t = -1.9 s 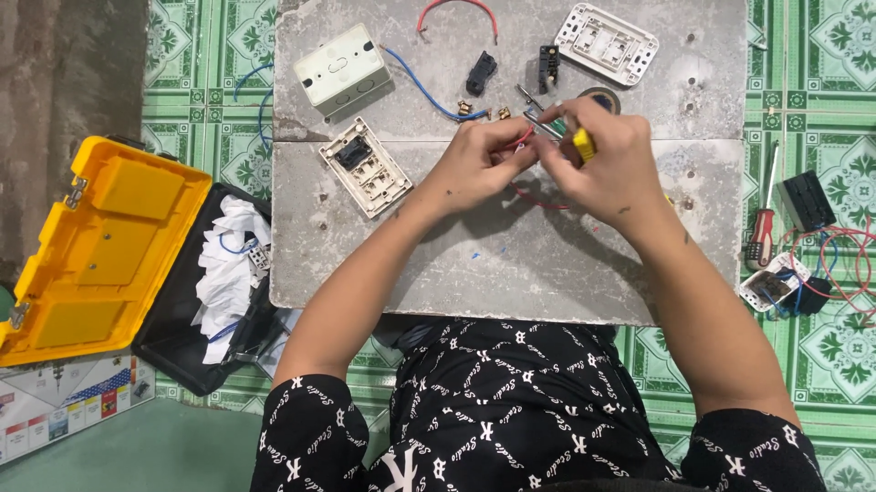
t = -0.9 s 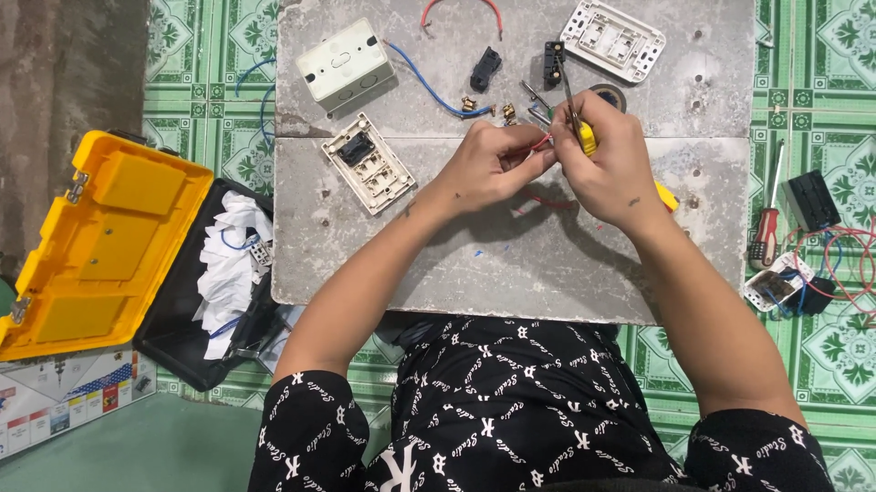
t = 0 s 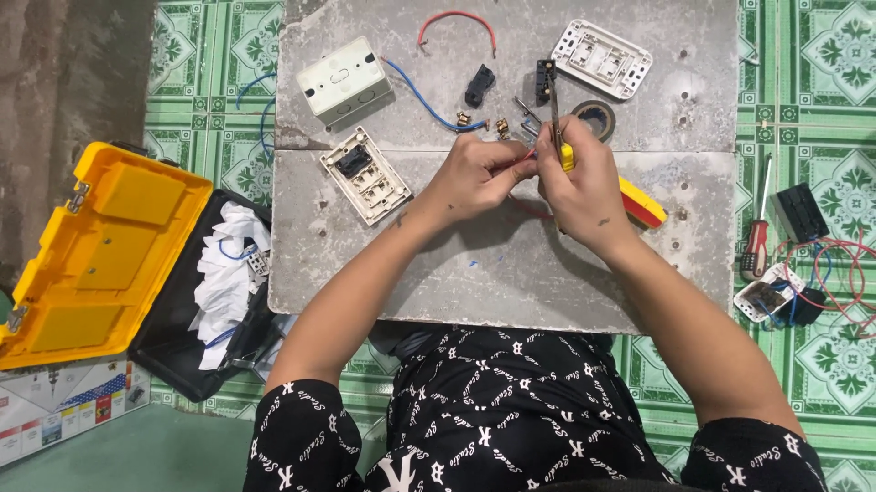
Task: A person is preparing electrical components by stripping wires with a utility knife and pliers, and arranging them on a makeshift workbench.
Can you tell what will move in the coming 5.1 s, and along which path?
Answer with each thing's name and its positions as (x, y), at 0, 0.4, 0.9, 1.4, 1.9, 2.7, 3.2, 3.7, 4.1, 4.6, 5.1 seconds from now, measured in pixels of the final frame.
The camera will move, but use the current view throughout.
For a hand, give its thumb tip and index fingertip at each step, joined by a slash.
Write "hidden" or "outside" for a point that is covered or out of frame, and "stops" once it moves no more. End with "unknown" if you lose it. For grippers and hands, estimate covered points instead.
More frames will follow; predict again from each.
yellow utility knife: (565, 154) (584, 144) (583, 146) (579, 147) (561, 156) (548, 164) (545, 168) (541, 172) (540, 172) (536, 179) (535, 180)
short red wire: (517, 161) (518, 165) (509, 141) (514, 133) (509, 130) (493, 136) (494, 145) (492, 152) (490, 153) (485, 158) (484, 160)
left hand: (537, 160)/(521, 179) (542, 162)/(531, 183) (529, 150)/(520, 164) (518, 140)/(529, 158) (505, 125)/(517, 160) (499, 121)/(516, 145) (498, 142)/(499, 160) (511, 155)/(498, 165) (516, 158)/(496, 171) (515, 166)/(486, 171) (513, 163)/(483, 170)
right hand: (545, 141)/(537, 145) (561, 126)/(547, 133) (551, 134)/(546, 132) (558, 146)/(553, 116) (539, 149)/(541, 158) (521, 158)/(533, 135) (519, 164)/(529, 141) (518, 168)/(525, 141) (516, 167)/(522, 143) (511, 181)/(511, 147) (515, 181)/(511, 140)

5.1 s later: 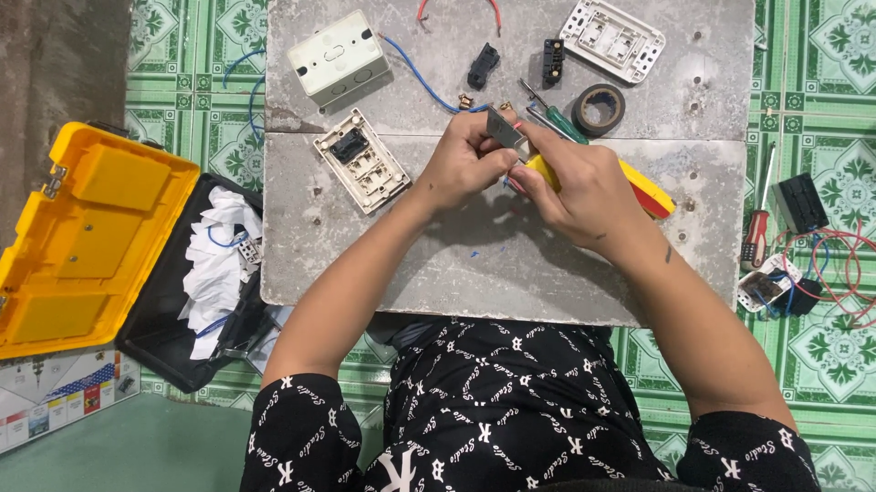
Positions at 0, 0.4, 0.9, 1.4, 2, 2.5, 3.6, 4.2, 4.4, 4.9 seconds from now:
yellow utility knife: (541, 168) (541, 169) (541, 171) (541, 171) (540, 172) (544, 169) (585, 155) (592, 146) (601, 143) (595, 139)
short red wire: (487, 146) (488, 147) (488, 148) (487, 148) (488, 149) (492, 146) (524, 148) (533, 146) stops
left hand: (518, 150)/(486, 157) (519, 150)/(488, 157) (520, 152)/(486, 159) (517, 153)/(485, 163) (516, 155)/(482, 167) (518, 152)/(491, 171) (527, 149)/(510, 172) (533, 157)/(534, 174) (530, 166)/(530, 177) (535, 163)/(542, 172)
right hand: (520, 170)/(517, 125) (515, 169)/(513, 125) (515, 172)/(514, 128) (513, 173)/(514, 129) (515, 173)/(516, 128) (517, 169)/(516, 124) (540, 143)/(541, 135) (556, 129)/(565, 144) (565, 134)/(566, 129) (562, 132)/(585, 142)

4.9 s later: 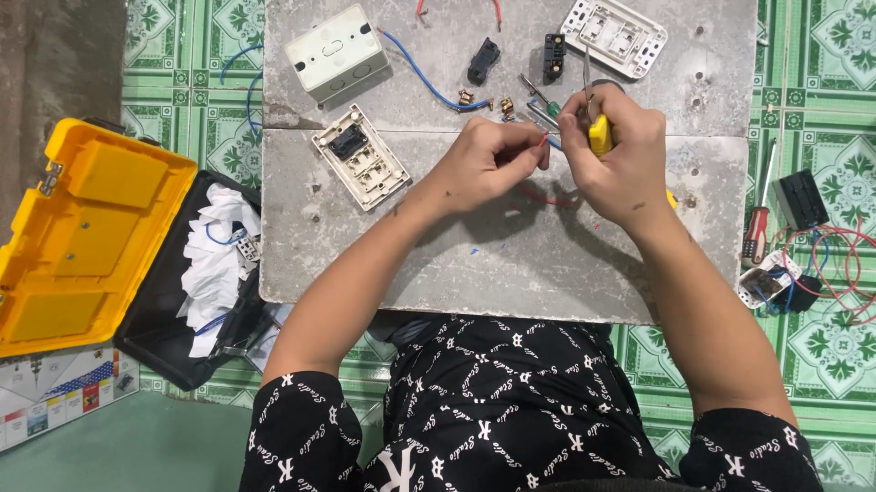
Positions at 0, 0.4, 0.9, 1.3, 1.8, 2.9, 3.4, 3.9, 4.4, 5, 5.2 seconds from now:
yellow utility knife: (598, 134) (590, 139) (590, 136) (589, 142) (588, 151) (571, 145) stops
short red wire: (537, 144) (532, 143) (530, 139) (532, 141) (531, 132) (505, 131) (492, 132) stops
left hand: (537, 158)/(543, 168) (540, 155)/(546, 158) (533, 152)/(549, 148) (535, 157)/(543, 163) (533, 138)/(553, 145) (523, 133)/(540, 124) (518, 125)/(529, 135) (515, 125)/(527, 136) (518, 124)/(537, 133) (512, 128)/(525, 137) (514, 129)/(518, 139)
right hand: (565, 127)/(588, 138) (552, 132)/(580, 148) (551, 118)/(580, 137) (555, 139)/(581, 150) (543, 124)/(560, 123) (551, 146)/(557, 108) (543, 143)/(545, 88) (539, 143)/(547, 82) (541, 141)/(545, 83) (542, 144)/(539, 94) (540, 146)/(542, 95)

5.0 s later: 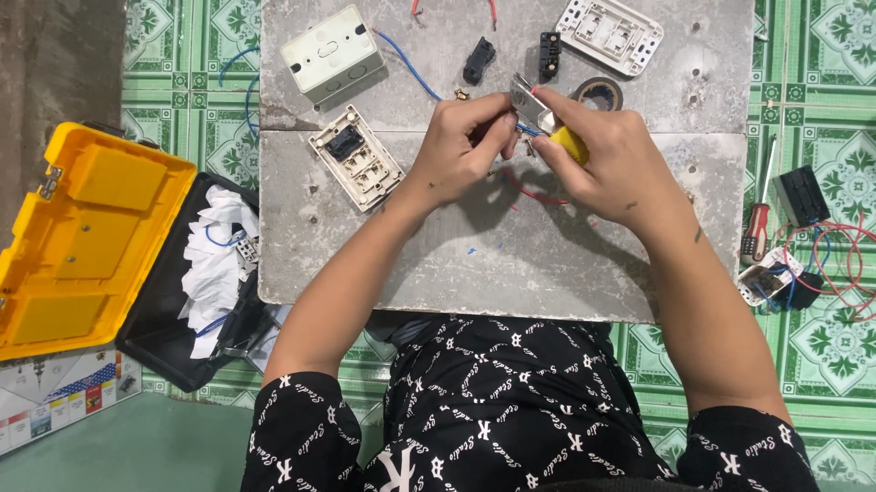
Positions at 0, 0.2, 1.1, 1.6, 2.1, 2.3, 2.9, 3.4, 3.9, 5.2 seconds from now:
short red wire: (487, 130) (488, 129) (491, 137) (497, 140) (510, 133) (503, 120) (452, 76) (478, 103) (493, 102) (490, 123)
left hand: (510, 124)/(524, 134) (512, 126)/(516, 135) (516, 144)/(515, 145) (528, 141)/(501, 158) (528, 143)/(530, 143) (528, 138)/(525, 135) (481, 72)/(489, 63) (500, 90)/(520, 101) (519, 110)/(513, 119) (515, 114)/(519, 148)
right hand: (540, 141)/(537, 90) (539, 143)/(540, 91) (536, 151)/(528, 101) (535, 155)/(527, 105) (544, 146)/(535, 97) (547, 140)/(546, 87) (532, 140)/(536, 95) (547, 128)/(556, 77) (546, 124)/(560, 77) (538, 138)/(539, 96)

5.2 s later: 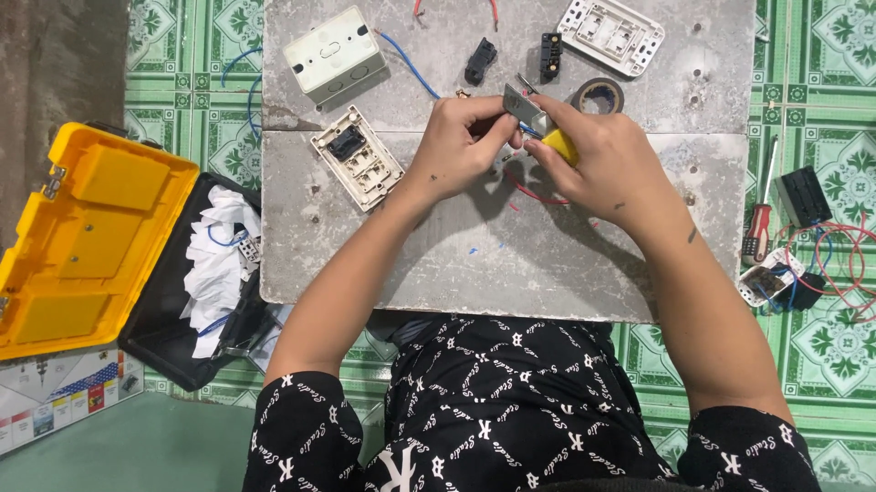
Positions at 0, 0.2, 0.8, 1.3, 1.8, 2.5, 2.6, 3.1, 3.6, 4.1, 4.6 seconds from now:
yellow utility knife: (558, 145) (560, 145) (558, 152) (560, 152) (560, 148) (558, 146) (553, 149) (559, 143) (575, 135) stops
short red wire: (489, 126) (489, 128) (491, 134) (490, 133) (486, 129) (490, 106) (488, 103) (467, 87) (501, 114) (521, 132) (524, 133)
left hand: (513, 117)/(518, 150) (514, 120)/(515, 151) (530, 124)/(497, 149) (531, 134)/(501, 152) (512, 125)/(502, 143) (522, 124)/(527, 98) (518, 120)/(520, 107) (482, 80)/(505, 65) (523, 113)/(535, 112) (530, 135)/(539, 137) (532, 129)/(537, 140)
right hand: (536, 140)/(537, 99) (535, 140)/(536, 102) (534, 148)/(528, 102) (530, 153)/(529, 98) (532, 145)/(532, 98) (535, 144)/(534, 94) (530, 149)/(531, 100) (534, 140)/(542, 96) (545, 125)/(554, 88) (552, 136)/(552, 109) (550, 128)/(561, 114)

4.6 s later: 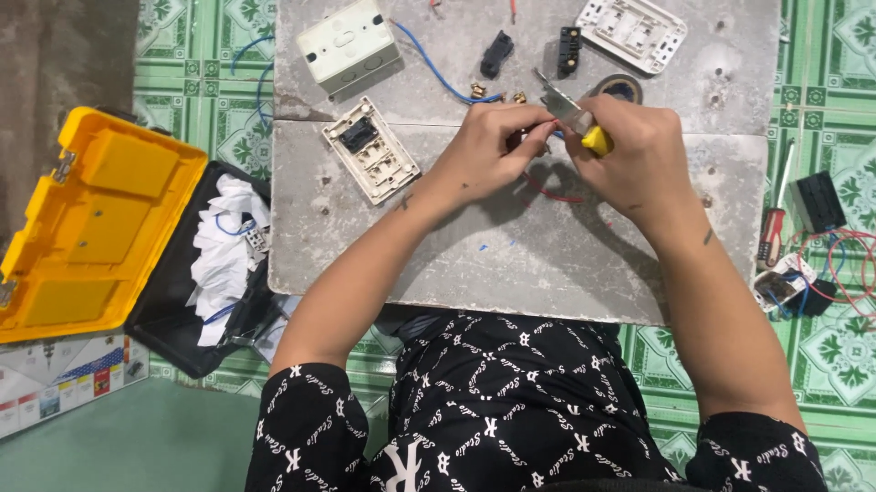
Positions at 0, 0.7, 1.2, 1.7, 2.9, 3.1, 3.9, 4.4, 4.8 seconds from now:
short red wire: (539, 131) (537, 130) (529, 110) (519, 117) (518, 128) stops
left hand: (549, 128)/(553, 139) (548, 128)/(557, 134) (550, 119)/(545, 132) (529, 129)/(540, 126) (551, 140)/(537, 131) (550, 130)/(524, 137) stops
right hand: (566, 127)/(578, 114) (563, 126)/(574, 108) (573, 123)/(589, 92) (558, 134)/(581, 136) (556, 139)/(578, 144) (554, 135)/(581, 146) stops

